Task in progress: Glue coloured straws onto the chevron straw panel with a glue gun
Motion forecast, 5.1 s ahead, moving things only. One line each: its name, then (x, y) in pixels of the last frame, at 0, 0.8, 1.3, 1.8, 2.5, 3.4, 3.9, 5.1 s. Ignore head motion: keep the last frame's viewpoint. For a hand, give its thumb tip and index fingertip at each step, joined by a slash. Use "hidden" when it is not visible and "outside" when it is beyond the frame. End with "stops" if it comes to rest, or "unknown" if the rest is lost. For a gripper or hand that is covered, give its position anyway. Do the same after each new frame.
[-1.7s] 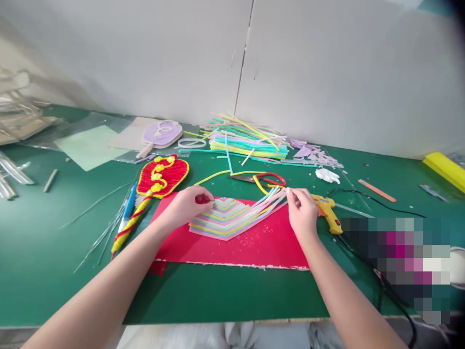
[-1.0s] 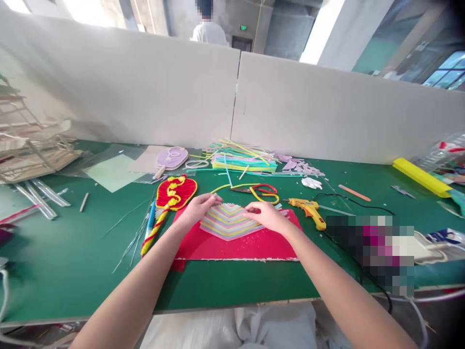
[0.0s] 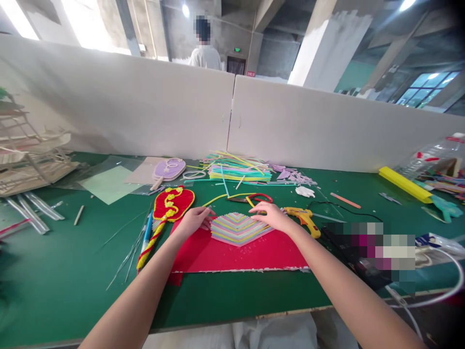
pale pink straw: hidden hidden hidden hidden hidden hidden (240, 155) (243, 206)
left hand: (215, 207)/(214, 216) (205, 199)/(202, 216) (226, 216)/(230, 224) (228, 222)/(230, 232) (219, 216)/(216, 227) (219, 216)/(218, 227) (220, 215)/(219, 227) (216, 207)/(218, 212)
right hand: (251, 217)/(250, 214) (248, 226)/(256, 240) (248, 260)/(240, 241) (252, 252)/(244, 237) (242, 175)/(239, 171) (236, 160)/(233, 160) (237, 160)/(233, 159) (252, 213)/(244, 202)

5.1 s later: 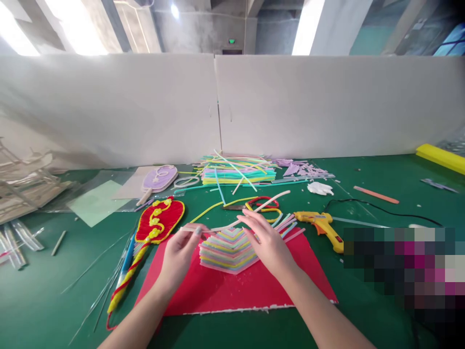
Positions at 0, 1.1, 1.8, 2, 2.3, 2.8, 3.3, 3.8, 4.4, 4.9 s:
pale pink straw: (236, 222) (239, 217) (250, 219) (244, 213) (245, 204) (241, 219) (236, 223) (261, 238) (258, 269) (264, 278)
left hand: (200, 228)/(205, 233) (204, 230)/(209, 231) (194, 221)/(201, 221) (187, 219)/(193, 216) (207, 229)/(209, 223) (227, 255)/(227, 254) (215, 243)/(220, 242) (197, 233)/(202, 241) (203, 266)/(201, 252) (243, 325)/(231, 278)
right hand: (249, 229)/(236, 217) (248, 227)/(242, 235) (265, 213)/(255, 216) (282, 203)/(271, 201) (271, 214)/(262, 201) (236, 242)/(223, 233) (240, 237)/(228, 227) (268, 229)/(265, 232) (260, 257)/(265, 260) (261, 271)/(272, 279)

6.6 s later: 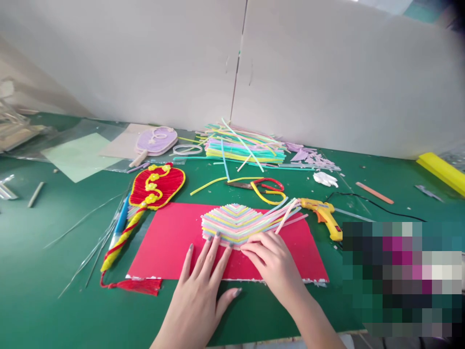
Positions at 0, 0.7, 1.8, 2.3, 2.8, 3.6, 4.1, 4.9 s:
pale pink straw: (251, 246) (245, 248) (255, 243) (255, 241) (241, 247) (242, 247) (240, 246) (255, 242)
right hand: (247, 250)/(242, 250) (246, 250)/(241, 251) (268, 235)/(270, 239) (273, 232)/(272, 235) (244, 248)/(242, 250) (248, 246)/(241, 251) (247, 247)/(241, 251) (274, 237)/(267, 234)

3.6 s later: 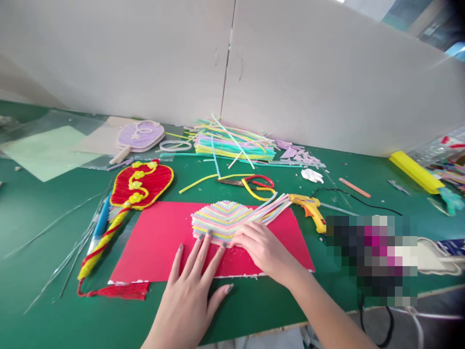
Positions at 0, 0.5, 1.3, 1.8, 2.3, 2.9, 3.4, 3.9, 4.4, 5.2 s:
pale pink straw: (232, 244) (231, 244) (245, 239) stops
yellow glue gun: (311, 207) (311, 207) (311, 207) (311, 207) (311, 207) (311, 207) (311, 207) (311, 207) (308, 204) (277, 209)
right hand: (239, 243)/(231, 248) (238, 244)/(232, 249) (264, 232)/(258, 230) (264, 225)/(264, 228) (256, 232)/(255, 234) (255, 232)/(255, 235) (255, 232)/(255, 235) (281, 219)/(278, 219) (309, 206)/(311, 212) (282, 226)/(283, 218)

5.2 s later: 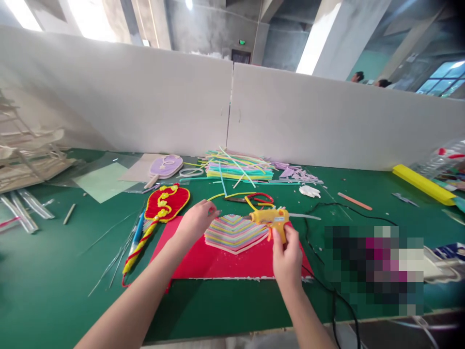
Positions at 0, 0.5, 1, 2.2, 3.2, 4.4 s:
pastel chevron straw panel: (234, 233) (234, 233) (237, 230) (235, 208) (240, 213) (241, 212)
yellow glue gun: (274, 219) (270, 218) (275, 219) (297, 223) (266, 228) (266, 229)
left hand: (219, 213)/(217, 215) (223, 228)/(220, 221) (226, 218)/(223, 218) (220, 212)/(222, 207) (227, 219)/(232, 213) (227, 219)/(232, 212)
right hand: (277, 231)/(280, 226) (274, 229)/(275, 228) (275, 229)/(275, 227) (283, 233)/(298, 228) (263, 239)/(269, 230) (266, 239)/(269, 231)

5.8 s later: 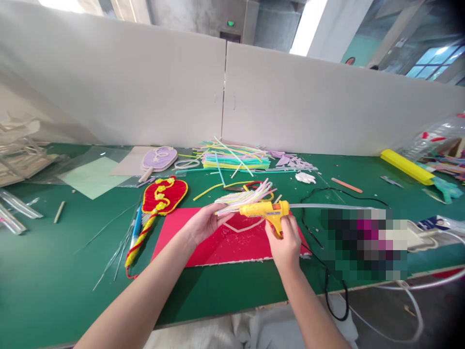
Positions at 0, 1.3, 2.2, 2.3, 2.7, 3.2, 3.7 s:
yellow glue gun: (271, 211) (280, 211) (277, 211) (278, 210) (281, 210) (281, 209) (287, 209)
right hand: (270, 222)/(274, 214) (277, 221)/(281, 216) (276, 222)/(278, 215) (278, 222)/(280, 215) (279, 222)/(283, 214) (280, 222)/(282, 213) (283, 221)/(286, 215)

